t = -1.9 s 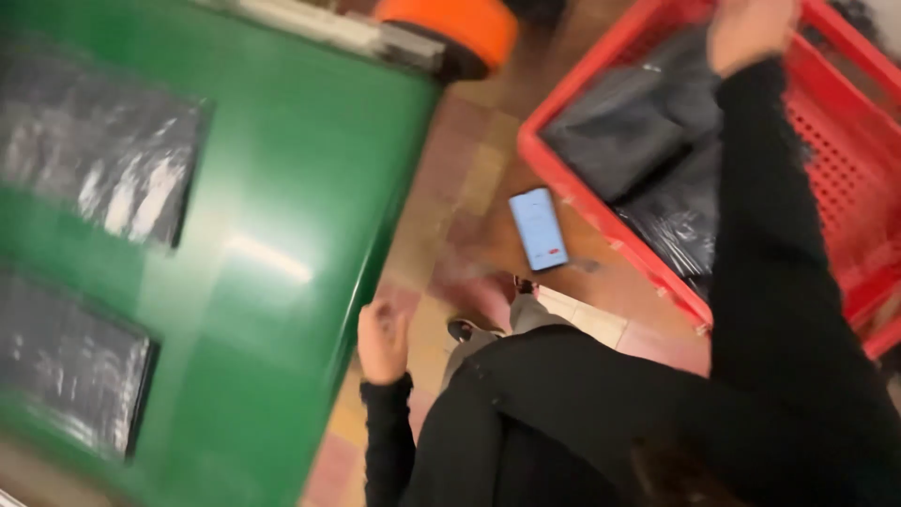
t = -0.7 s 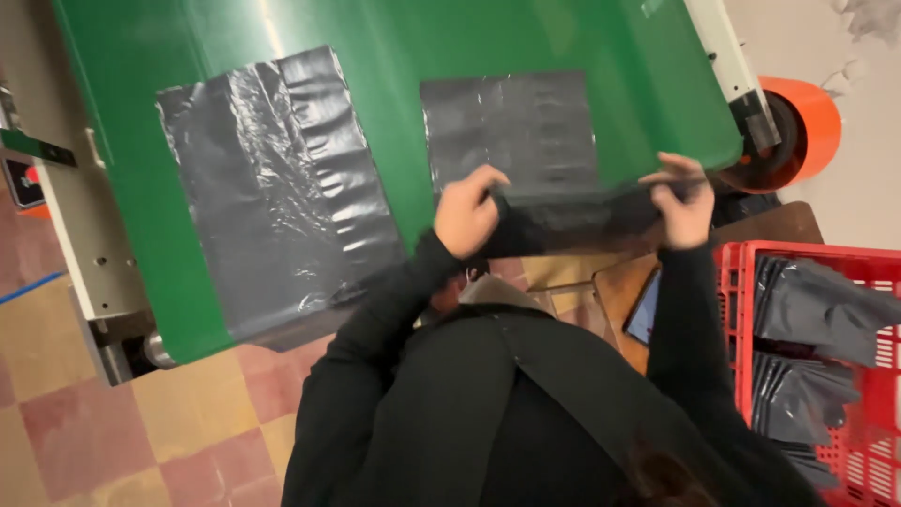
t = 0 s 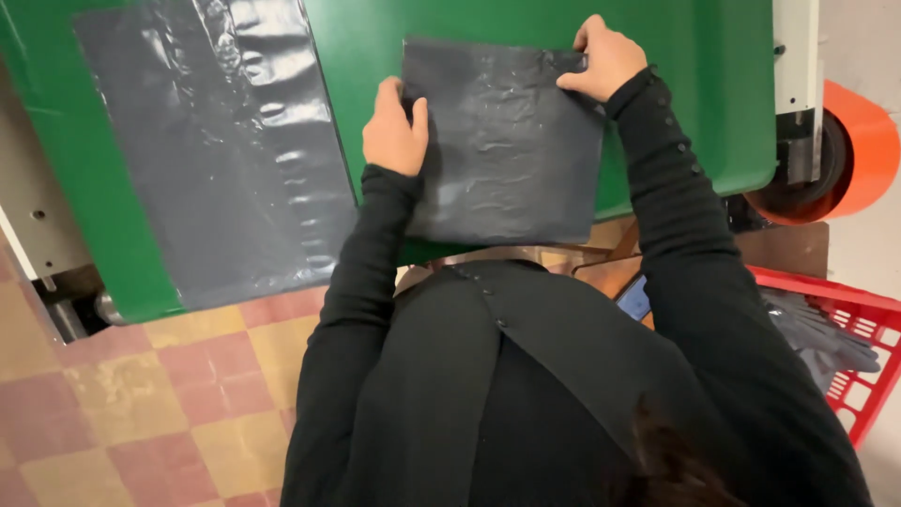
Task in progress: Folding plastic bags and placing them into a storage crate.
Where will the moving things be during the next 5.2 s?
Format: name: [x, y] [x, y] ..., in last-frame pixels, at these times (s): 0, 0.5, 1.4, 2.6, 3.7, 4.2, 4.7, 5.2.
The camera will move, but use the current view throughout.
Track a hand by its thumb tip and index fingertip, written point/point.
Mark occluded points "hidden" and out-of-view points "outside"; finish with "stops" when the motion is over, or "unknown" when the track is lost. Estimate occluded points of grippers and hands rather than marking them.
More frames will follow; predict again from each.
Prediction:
stack of dark gray plastic bags: [504, 144] [515, 110] [513, 138] [569, 114] stops
stack of dark gray plastic bags: [218, 148] [218, 148] [218, 148] [239, 228] [193, 99] [182, 117] [137, 194] [121, 233]
left hand: [423, 102]/[405, 93] [391, 66]/[454, 67] [491, 207]/[485, 199] [255, 279]/[232, 277] [123, 98]/[129, 106] [181, 106]/[197, 94] [129, 183]/[127, 149] [235, 250]/[235, 242]

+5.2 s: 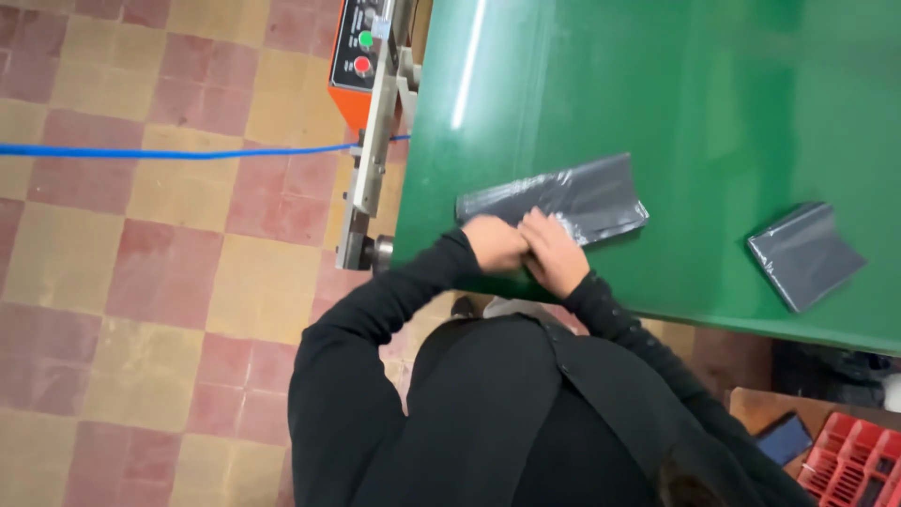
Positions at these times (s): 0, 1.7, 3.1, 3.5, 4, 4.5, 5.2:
stack of dark gray plastic bags: [804, 255] [781, 268] hidden hidden hidden hidden hidden
stack of dark gray plastic bags: [556, 201] [795, 262] hidden hidden hidden hidden hidden
stack of dark gray plastic bags: hidden hidden hidden hidden [885, 146] [857, 254] [782, 209]
left hand: [515, 255]/[511, 250] [784, 219]/[767, 201] [807, 399]/[813, 386] [780, 377]/[787, 357] [703, 332]/[745, 294] [767, 347]/[777, 343] [726, 160]/[704, 150]
right hand: [538, 255]/[526, 229] [803, 257]/[792, 267] unknown

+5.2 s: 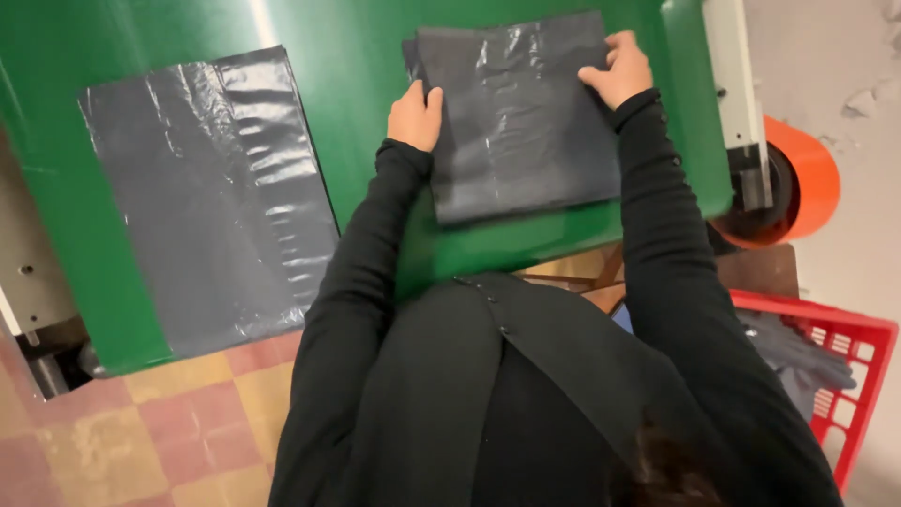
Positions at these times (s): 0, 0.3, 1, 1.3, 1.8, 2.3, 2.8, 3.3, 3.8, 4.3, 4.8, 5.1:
stack of dark gray plastic bags: [518, 120] [517, 124] [523, 169] [522, 174] [563, 173] [569, 173] [553, 173] stops
stack of dark gray plastic bags: [211, 201] [211, 201] [211, 201] [211, 201] [211, 201] [211, 201] [266, 232] [240, 283] [254, 144] [234, 157] [259, 169] [245, 218]
left hand: [437, 88]/[419, 80] [439, 101]/[420, 95] [402, 146]/[440, 142] [472, 235]/[459, 195] [533, 156]/[521, 186] [528, 168]/[506, 155] [301, 324]/[282, 324] [217, 377]/[212, 378] [92, 160]/[140, 168] [106, 170]/[131, 185] [125, 160]/[201, 143] [95, 216]/[174, 186]
right hand: [583, 68]/[607, 43] [554, 59]/[567, 16] [595, 186]/[587, 178] [588, 198]/[579, 184] [567, 221]/[561, 214] [604, 195]/[598, 194] [423, 292]/[415, 272] [401, 328]/[401, 299] [325, 89]/[315, 89] [294, 82]/[308, 60] [271, 105]/[265, 85] [300, 239]/[278, 238]

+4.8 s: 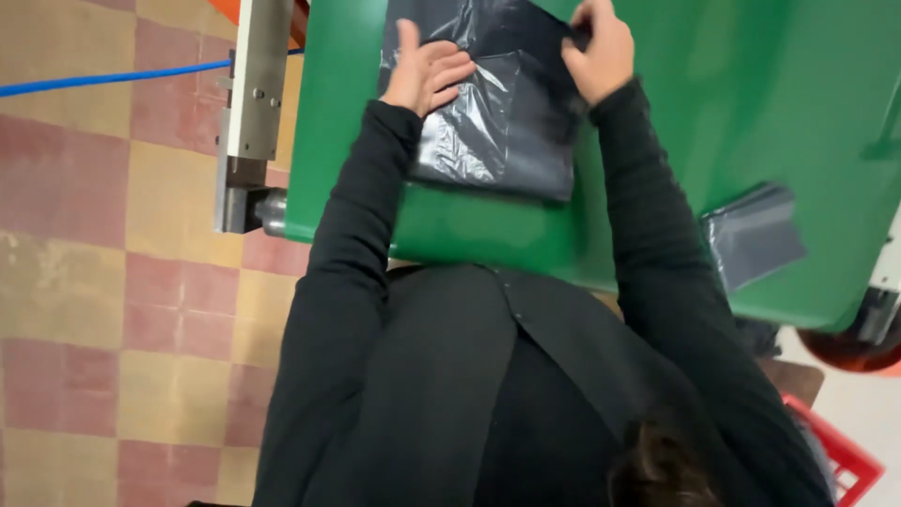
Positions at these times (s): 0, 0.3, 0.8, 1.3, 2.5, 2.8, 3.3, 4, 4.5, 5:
stack of dark gray plastic bags: [755, 237] [755, 237] [755, 237] hidden [744, 258] [776, 230] outside outside hidden hidden
stack of dark gray plastic bags: [490, 99] [473, 142] [479, 154] [533, 172] [724, 235] [729, 184] [828, 492] outside hidden hidden
left hand: [412, 30]/[460, 48] [342, 65]/[407, 73] [403, 176]/[407, 156] [496, 138]/[480, 155] [739, 203]/[736, 173] [732, 180]/[733, 151] [837, 491]/[878, 488] outside/[701, 501] outside [461, 275]/[471, 289]
right hand: [562, 52]/[573, 32] [535, 187]/[528, 178] [520, 208]/[513, 187] [511, 216]/[510, 206] [753, 249]/[748, 248] [768, 237]/[824, 245] outside outside outside [678, 312]/[654, 299]

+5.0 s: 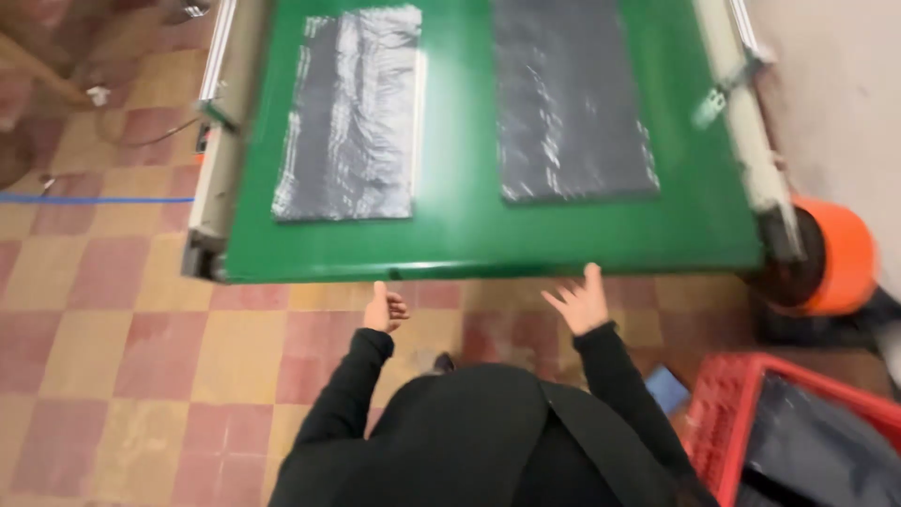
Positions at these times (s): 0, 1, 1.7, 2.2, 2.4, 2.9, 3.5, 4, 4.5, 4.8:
stack of dark gray plastic bags: [570, 92] [570, 173] [575, 186] [562, 189] [564, 182] [548, 202] [563, 191] [588, 200] [579, 189] [579, 189]
stack of dark gray plastic bags: [349, 113] [349, 113] [349, 113] [349, 113] [349, 113] [349, 113] [349, 113] [349, 113] [349, 113] [348, 192]
left hand: [384, 277]/[404, 297] [520, 244]/[537, 231] [517, 130]/[512, 134] [507, 133]/[494, 132] [531, 139]/[526, 135] [466, 173]/[485, 184] [516, 224]/[514, 215] [550, 170]/[549, 194] [483, 220]/[467, 223] [322, 293]/[311, 295]
right hand: [596, 266]/[576, 266] [574, 294]/[588, 264] [638, 154]/[651, 148] [603, 142]/[616, 118] [603, 140]/[618, 126] [613, 214]/[606, 204] [589, 218]/[588, 201] [582, 246]/[583, 241] [579, 273]/[579, 274] [443, 295]/[445, 295]

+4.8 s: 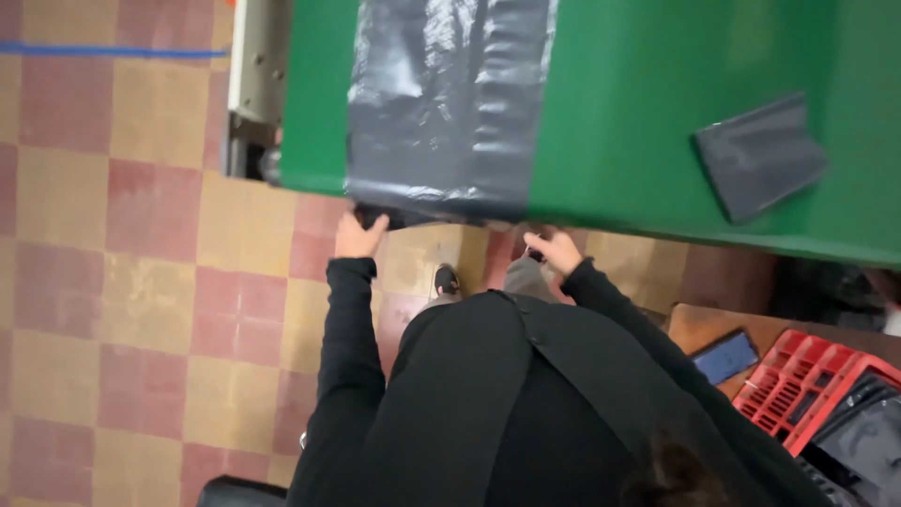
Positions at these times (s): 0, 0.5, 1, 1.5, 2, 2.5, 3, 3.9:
stack of dark gray plastic bags: [760, 156] [760, 156] [760, 156] [760, 156] [760, 156] hidden hidden [674, 162]
stack of dark gray plastic bags: [448, 99] [433, 149] [472, 44] [461, 50] [439, 86] [458, 91] [501, 123] [700, 151]
left hand: [391, 216]/[372, 212] [359, 230]/[350, 237] [385, 10]/[387, 22] [462, 38]/[454, 26] [337, 37]/[403, 46] [397, 144]/[393, 106] [462, 90]/[458, 126] [708, 103]/[696, 84]
right hand: [528, 236]/[526, 233] [543, 257]/[567, 219] outside/[568, 23] [524, 0]/outside [513, 90]/[515, 85] [518, 133]/[515, 123] [477, 186]/[470, 173] [740, 174]/[766, 181]

